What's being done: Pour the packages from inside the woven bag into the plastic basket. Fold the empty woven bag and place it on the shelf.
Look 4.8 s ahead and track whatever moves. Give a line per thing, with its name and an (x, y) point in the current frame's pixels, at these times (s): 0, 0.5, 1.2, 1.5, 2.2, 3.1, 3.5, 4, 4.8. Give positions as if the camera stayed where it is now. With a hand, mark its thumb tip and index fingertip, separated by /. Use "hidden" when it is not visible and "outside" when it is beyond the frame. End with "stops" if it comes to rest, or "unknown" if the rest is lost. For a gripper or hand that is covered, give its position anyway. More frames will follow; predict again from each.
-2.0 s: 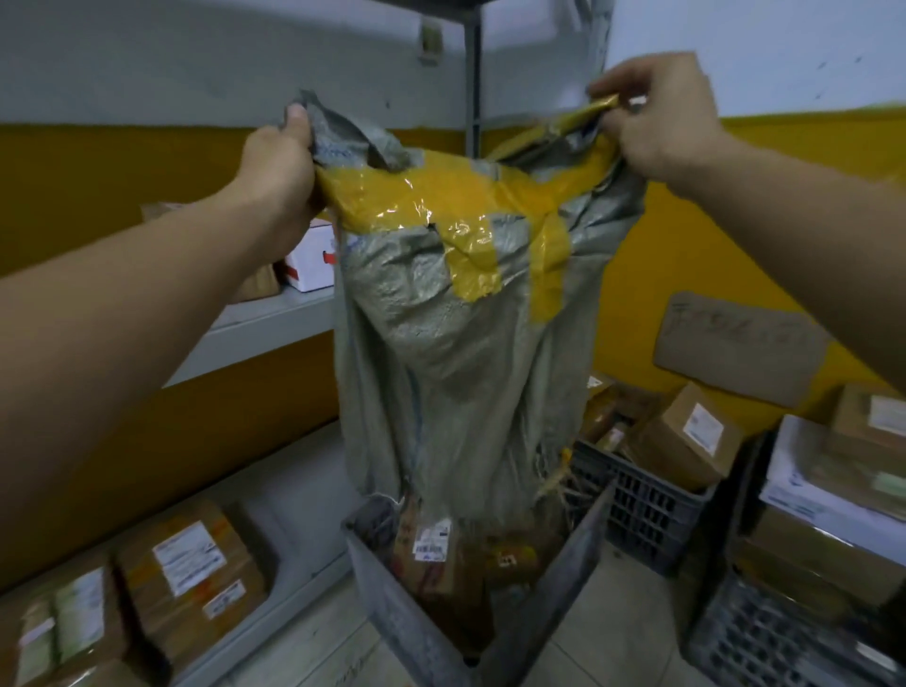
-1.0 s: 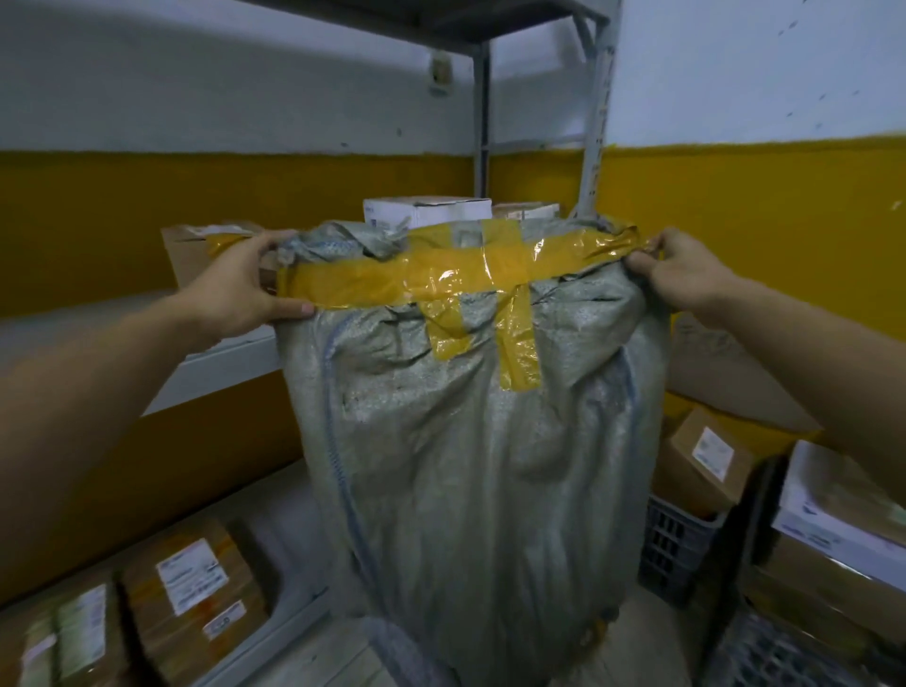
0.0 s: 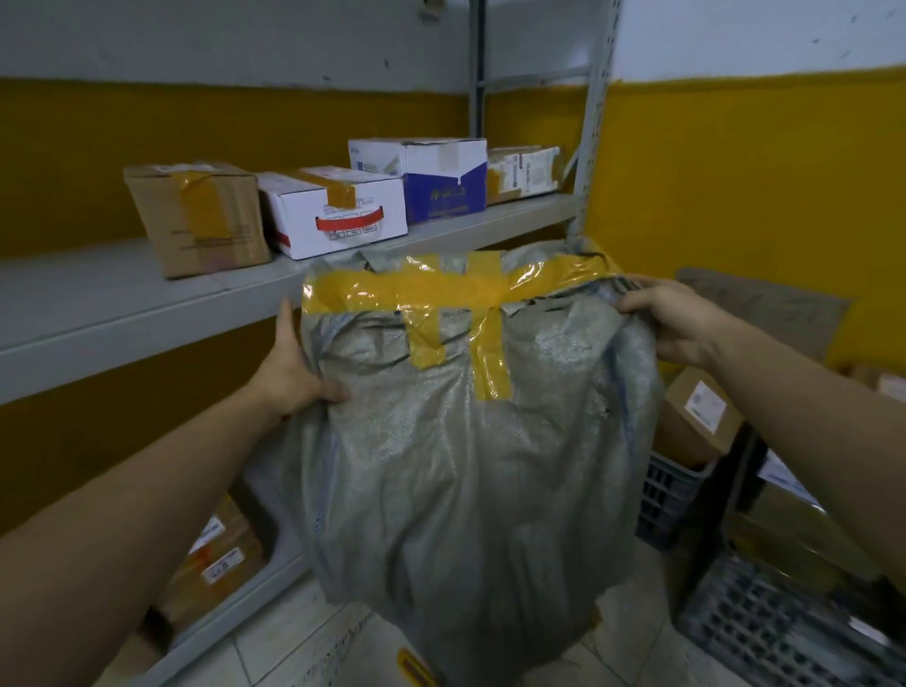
gray-green woven bag with yellow tape: (467, 453) (462, 533) (457, 498) (465, 445) (469, 400) (451, 438) (459, 330) (454, 321) (483, 389)
left hand: (362, 391)/(294, 300) (332, 445)/(313, 433) (303, 441)/(310, 403) (266, 365)/(266, 370) (305, 312)/(301, 291) (466, 340)/(478, 345) (440, 333)/(443, 289) (423, 329)/(323, 249) (442, 349)/(412, 306)
right hand: (607, 317)/(593, 291) (583, 408)/(587, 372) (624, 395)/(606, 359) (645, 339)/(657, 355) (638, 298)/(640, 274) (448, 396)/(444, 358) (488, 270)/(489, 245) (490, 211)/(489, 183) (490, 351)/(492, 301)

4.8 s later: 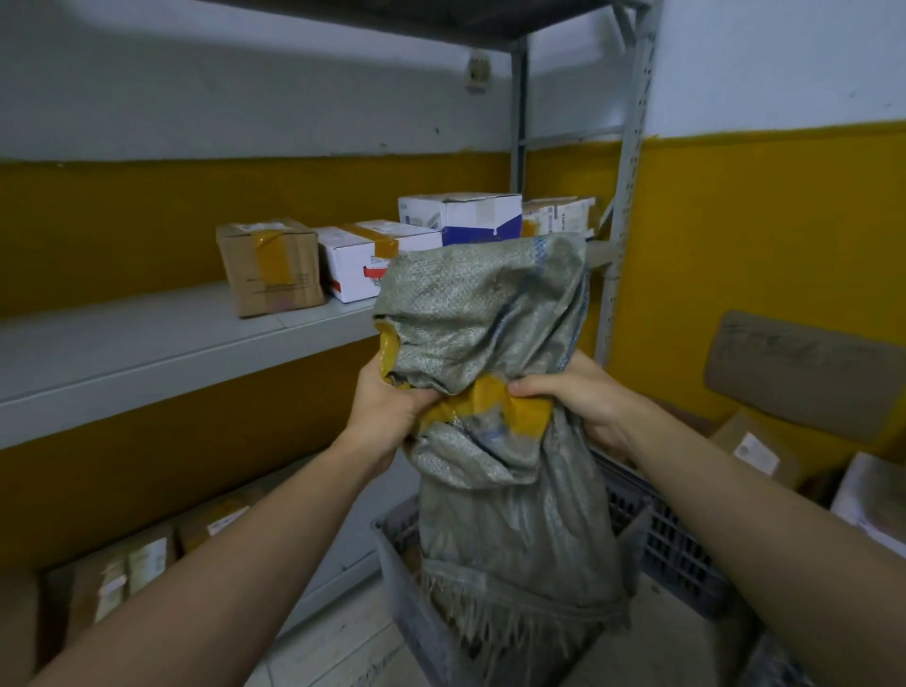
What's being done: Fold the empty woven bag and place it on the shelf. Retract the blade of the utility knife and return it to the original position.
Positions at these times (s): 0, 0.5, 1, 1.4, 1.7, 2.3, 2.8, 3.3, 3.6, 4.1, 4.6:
gray-green woven bag with yellow tape: (495, 425) (509, 241) outside outside outside outside outside outside outside stops
left hand: (459, 386)/(435, 348) (445, 108)/(420, 87) outside unknown
right hand: (501, 390)/(508, 345) (518, 84)/(527, 71) outside outside outside outside outside outside outside outside unknown

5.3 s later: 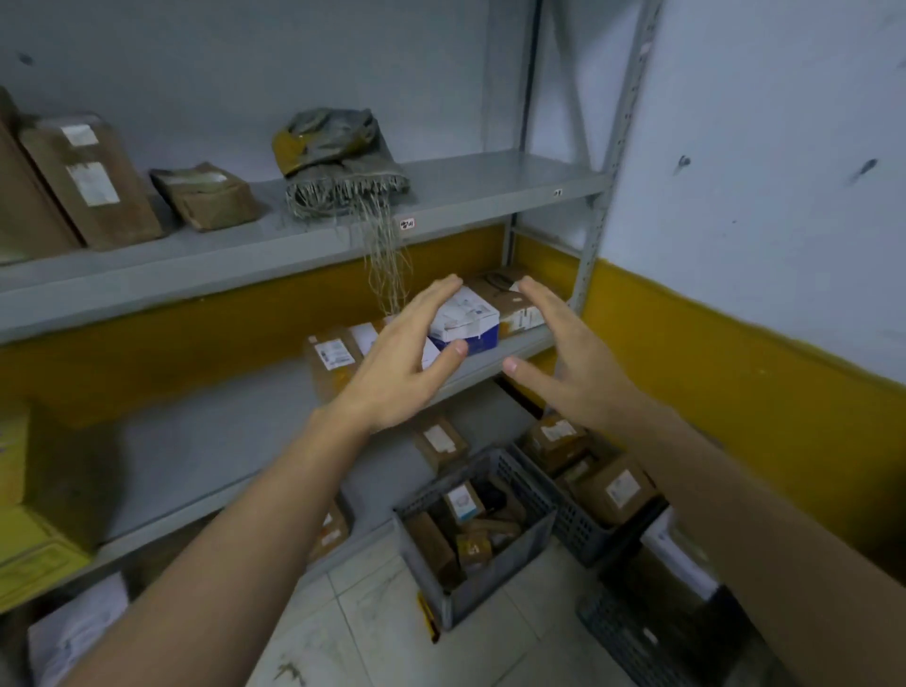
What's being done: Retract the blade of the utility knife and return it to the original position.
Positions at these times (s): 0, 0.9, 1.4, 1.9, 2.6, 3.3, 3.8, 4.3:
yellow and black utility knife: (428, 616) (428, 616) (428, 616) (421, 608) (398, 606) (420, 447) (537, 416) (852, 516)
left hand: (464, 336)/(457, 278) (413, 488)/(404, 455) (395, 570)/(387, 547) (409, 604)/(405, 591) (382, 602)/(380, 602) (371, 471)/(372, 463) (464, 428)/(463, 417) (763, 492)/(762, 469)
right hand: (503, 357)/(522, 282) (418, 492)/(421, 449) (397, 583)/(399, 559) (425, 625)/(425, 600) (417, 619)/(409, 608) (451, 454)/(455, 431) (586, 421)/(582, 398) outside

